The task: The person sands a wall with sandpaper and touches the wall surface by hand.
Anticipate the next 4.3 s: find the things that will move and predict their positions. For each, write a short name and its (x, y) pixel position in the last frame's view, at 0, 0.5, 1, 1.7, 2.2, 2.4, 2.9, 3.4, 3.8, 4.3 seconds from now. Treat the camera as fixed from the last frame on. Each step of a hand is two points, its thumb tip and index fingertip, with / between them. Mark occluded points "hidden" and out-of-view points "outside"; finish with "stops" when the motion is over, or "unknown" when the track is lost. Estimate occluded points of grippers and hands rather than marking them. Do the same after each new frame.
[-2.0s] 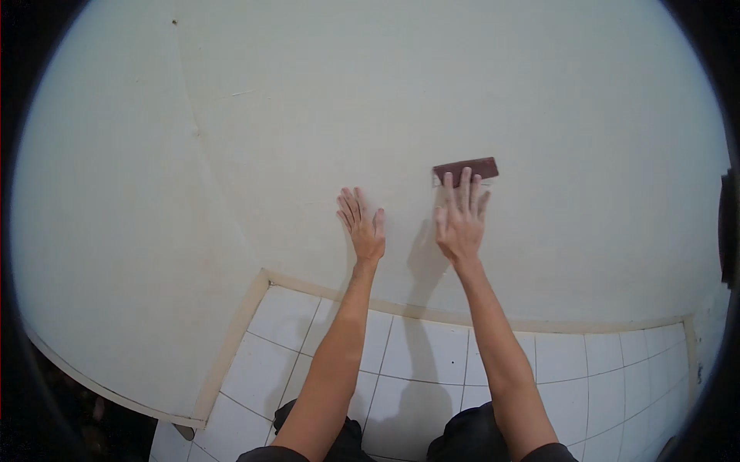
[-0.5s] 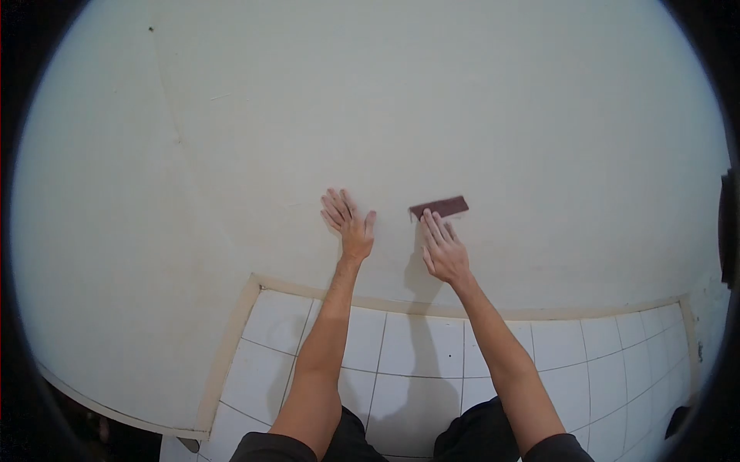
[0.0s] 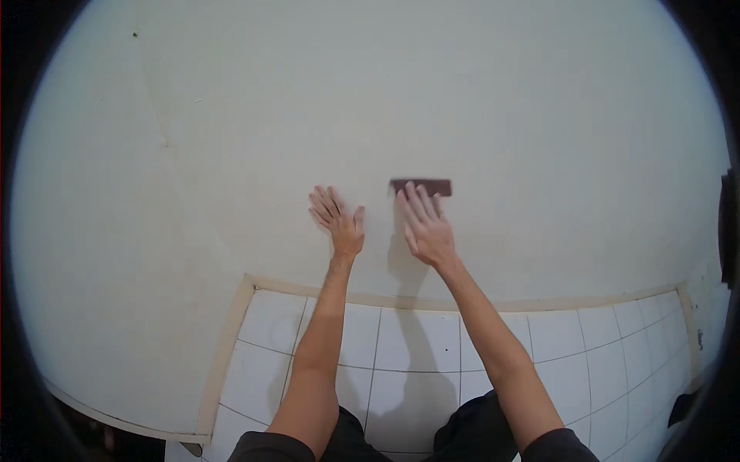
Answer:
dark red-brown sandpaper: (421, 187) (440, 173) (459, 183) (448, 170) (445, 192) (420, 186) (420, 196) (415, 187) (455, 184) (444, 206)
right hand: (413, 221)/(411, 187) (420, 214)/(420, 179) (438, 216)/(438, 184) (425, 207)/(423, 171) (424, 224)/(424, 193) (409, 225)/(404, 193) (410, 235)/(405, 203) (409, 228)/(400, 196) (441, 221)/(437, 189) (435, 239)/(427, 209)

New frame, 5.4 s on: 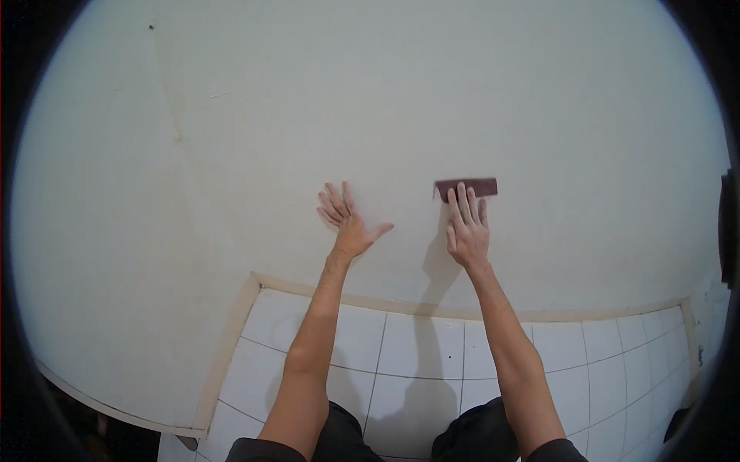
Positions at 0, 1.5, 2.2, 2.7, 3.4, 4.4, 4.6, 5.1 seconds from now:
dark red-brown sandpaper: (466, 188) (449, 221) (467, 199) (447, 212) (467, 165) (431, 208) (473, 168) (419, 199)
right hand: (450, 224)/(449, 192) (443, 254)/(438, 225) (452, 235)/(450, 204) (444, 246)/(434, 217) (449, 210)/(450, 172) (435, 244)/(424, 213) (455, 210)/(454, 173) (422, 244)/(408, 213)

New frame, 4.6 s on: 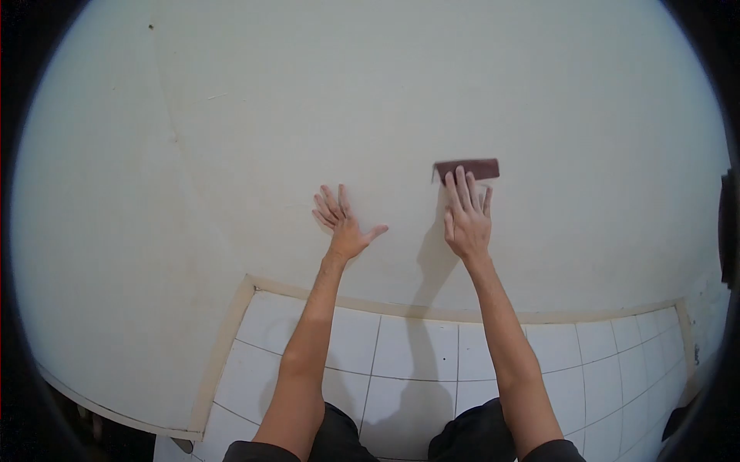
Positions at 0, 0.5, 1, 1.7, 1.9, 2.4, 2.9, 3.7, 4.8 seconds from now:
dark red-brown sandpaper: (467, 171) (413, 202) (418, 201) (334, 167) (342, 176) (286, 199) (307, 170) (324, 196) (329, 182)
left hand: (386, 228)/(336, 185) (388, 228)/(350, 187) (401, 222)/(411, 204) (335, 187)/(331, 166) (346, 195)/(347, 169) (306, 202)/(284, 188) (326, 187)/(315, 165) (330, 210)/(324, 188) (334, 200)/(329, 177)
right hand: (449, 213)/(448, 177) (417, 246)/(403, 215) (427, 244)/(416, 220) (454, 229)/(453, 194) (453, 231)/(452, 195) (452, 235)/(450, 206) stops

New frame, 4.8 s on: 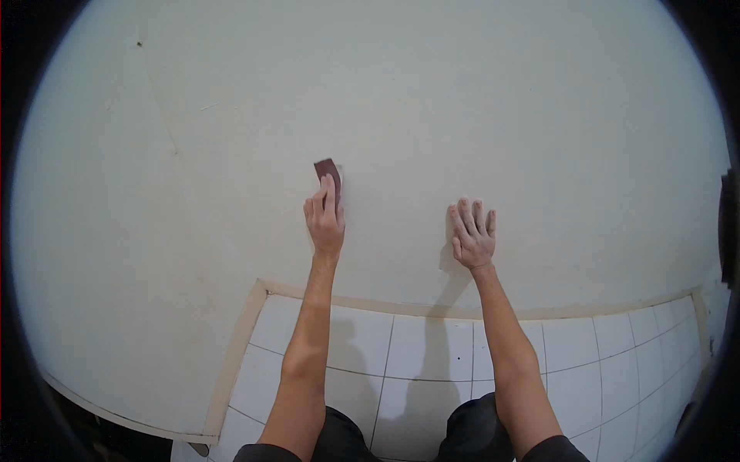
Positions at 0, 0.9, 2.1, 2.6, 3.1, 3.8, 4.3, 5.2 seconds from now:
dark red-brown sandpaper: (330, 184) (314, 185) (352, 195) (331, 201) (328, 210) (348, 205) (338, 206) (327, 208)
left hand: (336, 201)/(328, 179) (325, 191)/(315, 167) (352, 209)/(352, 188) (343, 218)/(335, 195) (338, 223)/(330, 201) (349, 222)/(346, 198) (345, 219)/(338, 198) (339, 221)/(330, 199)

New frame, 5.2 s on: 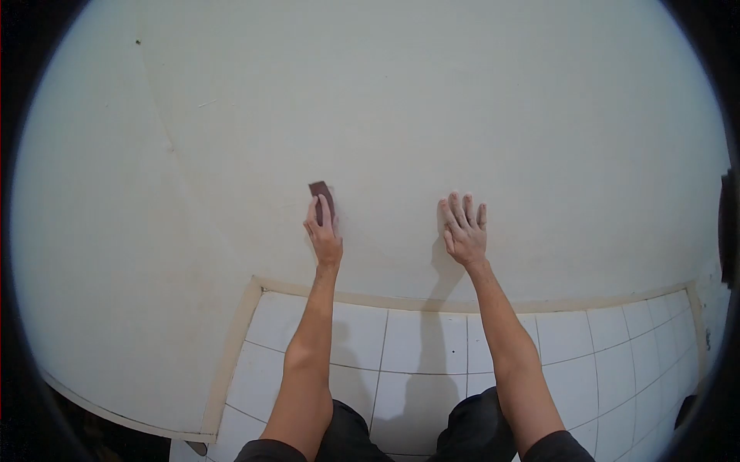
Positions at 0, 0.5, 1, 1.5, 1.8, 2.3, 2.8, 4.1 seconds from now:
dark red-brown sandpaper: (323, 203) (310, 195) (322, 200) (306, 198) (341, 176) (331, 203) (317, 197) (340, 191)
left hand: (334, 216)/(325, 194) (325, 206)/(314, 187) (334, 212)/(325, 192) (322, 209)/(308, 189) (346, 196)/(342, 173) (340, 217)/(329, 195) (329, 207)/(315, 189) (344, 206)/(338, 184)

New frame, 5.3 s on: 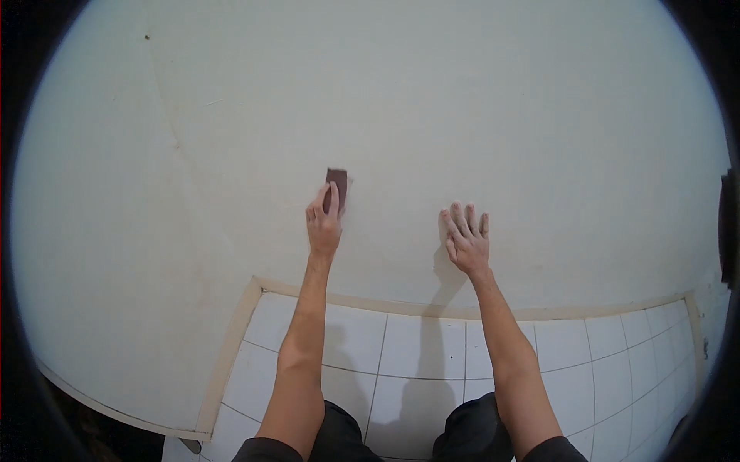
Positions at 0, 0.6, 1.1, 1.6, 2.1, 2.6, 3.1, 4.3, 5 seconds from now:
dark red-brown sandpaper: (335, 192) (342, 183) (326, 196) (318, 205) (316, 201) (310, 185) (310, 183) (302, 193) (344, 207)
left hand: (338, 206)/(331, 185) (346, 200)/(341, 178) (334, 210)/(323, 190) (328, 216)/(316, 194) (331, 212)/(315, 193) (328, 200)/(312, 179) (327, 200)/(314, 177) (316, 204)/(302, 183) (345, 223)/(341, 199)

